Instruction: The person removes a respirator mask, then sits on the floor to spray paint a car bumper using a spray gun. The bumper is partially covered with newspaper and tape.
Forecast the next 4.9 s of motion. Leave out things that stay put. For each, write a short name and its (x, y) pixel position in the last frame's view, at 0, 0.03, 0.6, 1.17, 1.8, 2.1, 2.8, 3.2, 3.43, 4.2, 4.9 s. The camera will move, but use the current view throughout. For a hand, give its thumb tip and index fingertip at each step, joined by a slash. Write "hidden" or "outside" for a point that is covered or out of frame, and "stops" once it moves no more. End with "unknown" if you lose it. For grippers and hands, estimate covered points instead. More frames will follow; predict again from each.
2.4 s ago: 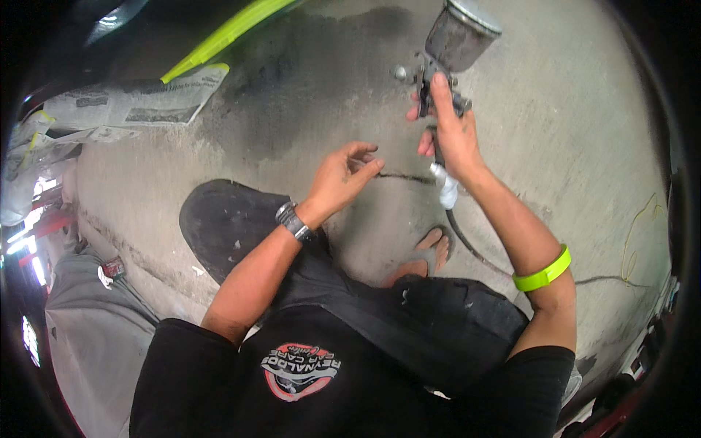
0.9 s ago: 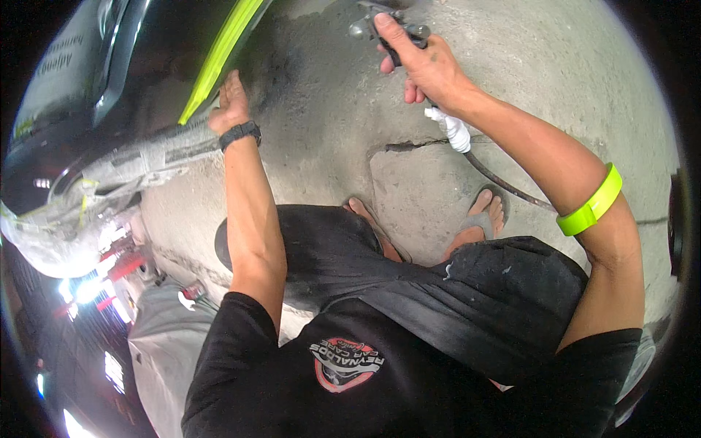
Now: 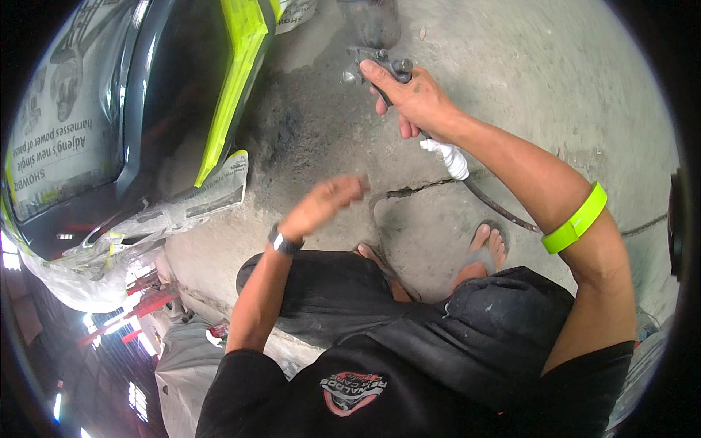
metal spray gun with paint cup and air hose: (375, 55) (373, 57) (369, 69) (368, 88) (363, 93) (360, 96) (364, 87) (364, 102) (356, 117) (365, 101) (376, 87)
left hand: (354, 185)/(362, 176) (361, 206)/(366, 193) (384, 225)/(379, 199) (418, 179)/(428, 171) (421, 175)/(430, 170) (420, 177)/(428, 171) (416, 176)/(421, 166) (362, 138)/(353, 114) (356, 140)/(348, 120) (378, 202)/(370, 166) (423, 212)/(421, 195)
right hand: (366, 68)/(384, 100) (365, 69)/(383, 101) (354, 84)/(383, 114) (358, 106)/(380, 125) (353, 107)/(377, 127) (350, 109)/(374, 129) (358, 103)/(380, 127) (367, 124)/(377, 145) (363, 147)/(378, 164) (362, 116)/(380, 140) (368, 100)/(385, 122)

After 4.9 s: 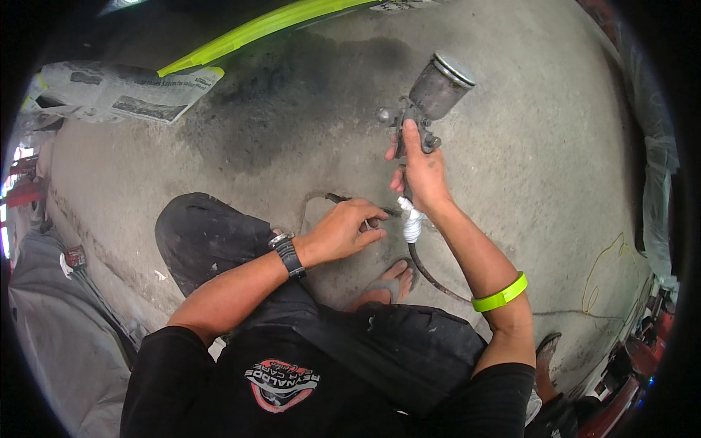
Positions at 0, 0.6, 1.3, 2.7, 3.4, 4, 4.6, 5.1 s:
metal spray gun with paint cup and air hose: (416, 115) (428, 110) (410, 117) (399, 105) (410, 103) (398, 102) (398, 120) hidden
left hand: (382, 234)/(384, 217) (381, 231)/(383, 214) (381, 217)/(382, 203) (326, 263)/(335, 233) (313, 250)/(316, 226) (312, 249)/(323, 231) (326, 213)/(336, 200) (343, 204)/(350, 192)
right hand: (409, 121)/(392, 142) (413, 120)/(404, 136) (398, 128)/(395, 155) (392, 112)/(372, 139) (417, 111)/(377, 125) (381, 115)/(370, 135) (382, 118)/(380, 128) (387, 114)/(383, 132)

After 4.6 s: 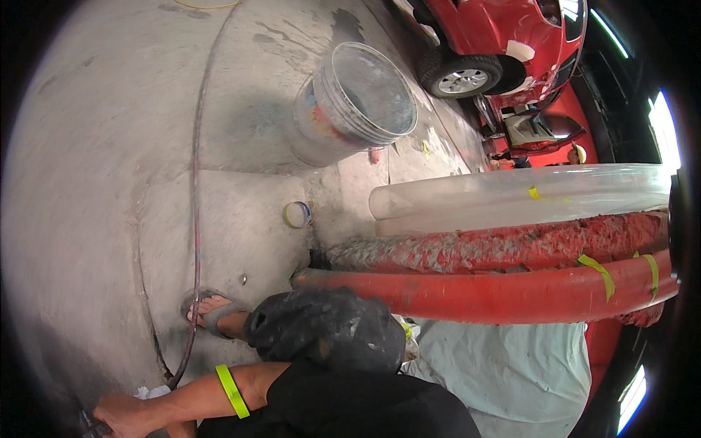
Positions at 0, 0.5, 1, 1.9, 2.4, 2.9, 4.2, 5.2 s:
metal spray gun with paint cup and air hose: (92, 425) hidden hidden outside outside hidden hidden hidden
left hand: (177, 402)/(163, 393) (162, 387)/(151, 379) (174, 393)/(164, 385) (195, 410)/(172, 404) (200, 419)/(180, 415) (178, 409)/(166, 404) (149, 427)/(140, 418) (195, 404)/(179, 398)
right hand: outside/(104, 428) (97, 437)/(102, 416) outside/(116, 428) outside outside unknown

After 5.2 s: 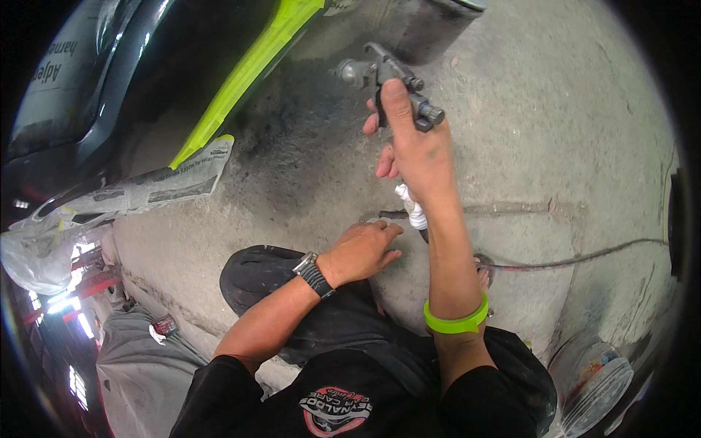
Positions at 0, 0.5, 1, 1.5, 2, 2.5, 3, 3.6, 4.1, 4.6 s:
metal spray gun with paint cup and air hose: (394, 70) (386, 82) (413, 65) (423, 59) (443, 51) (431, 71) (414, 81) (441, 68) (408, 88) (382, 102)
right hand: (391, 81)/(373, 112) (386, 89)/(368, 119) (412, 75)/(387, 104) (427, 65)/(395, 94) (448, 60)/(410, 85) (439, 78)/(399, 103) (420, 91)/(388, 118) (451, 75)/(408, 99) (416, 94)/(383, 119) (384, 112)/(368, 141)

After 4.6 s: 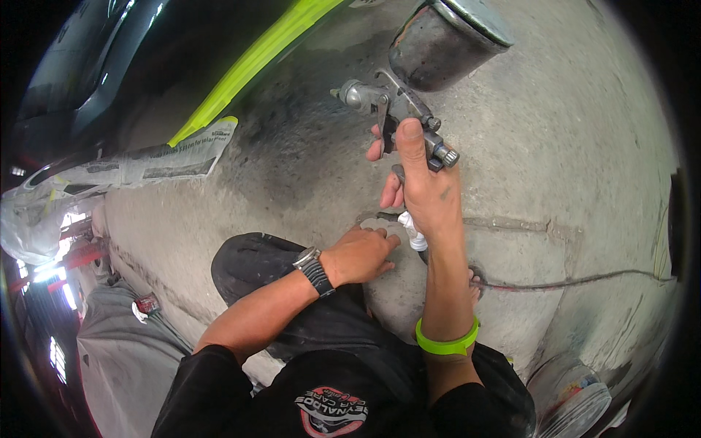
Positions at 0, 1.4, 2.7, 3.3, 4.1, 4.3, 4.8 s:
metal spray gun with paint cup and air hose: (405, 103) (376, 79) (443, 76) (454, 76) (392, 123) (388, 123) (385, 127)
left hand: (388, 266)/(393, 243) (389, 268)/(390, 246) (381, 266)/(389, 243) (382, 266)/(389, 242) (375, 285)/(377, 264) stops
right hand: (408, 114)/(383, 140) (367, 98)/(368, 128) (435, 89)/(401, 115) (456, 91)/(412, 112) (396, 139)/(364, 151) (386, 145)/(363, 148) (388, 142)/(359, 151)

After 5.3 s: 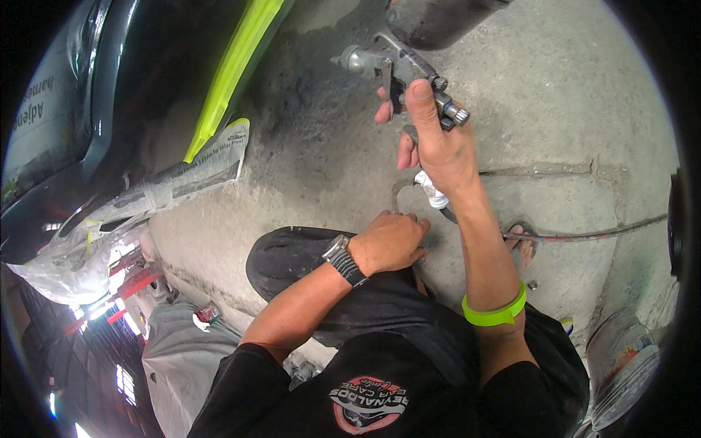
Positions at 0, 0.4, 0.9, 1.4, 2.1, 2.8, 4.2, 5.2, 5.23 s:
metal spray gun with paint cup and air hose: (410, 66) (451, 43) (454, 33) (441, 36) (438, 41) (415, 64) (362, 66) (371, 66) (371, 65)
left hand: (421, 252)/(419, 231) (420, 251)/(419, 230) (418, 251)/(419, 229) (418, 250)/(419, 226) (419, 250)/(420, 226) (437, 261)/(433, 237) (426, 258)/(421, 236) stops
right hand: (417, 80)/(392, 113) (457, 57)/(413, 84) (463, 46)/(416, 66) (449, 46)/(409, 76) (453, 52)/(408, 81) (411, 82)/(403, 103) (342, 97)/(365, 116) (365, 78)/(369, 100) (365, 75)/(370, 98)

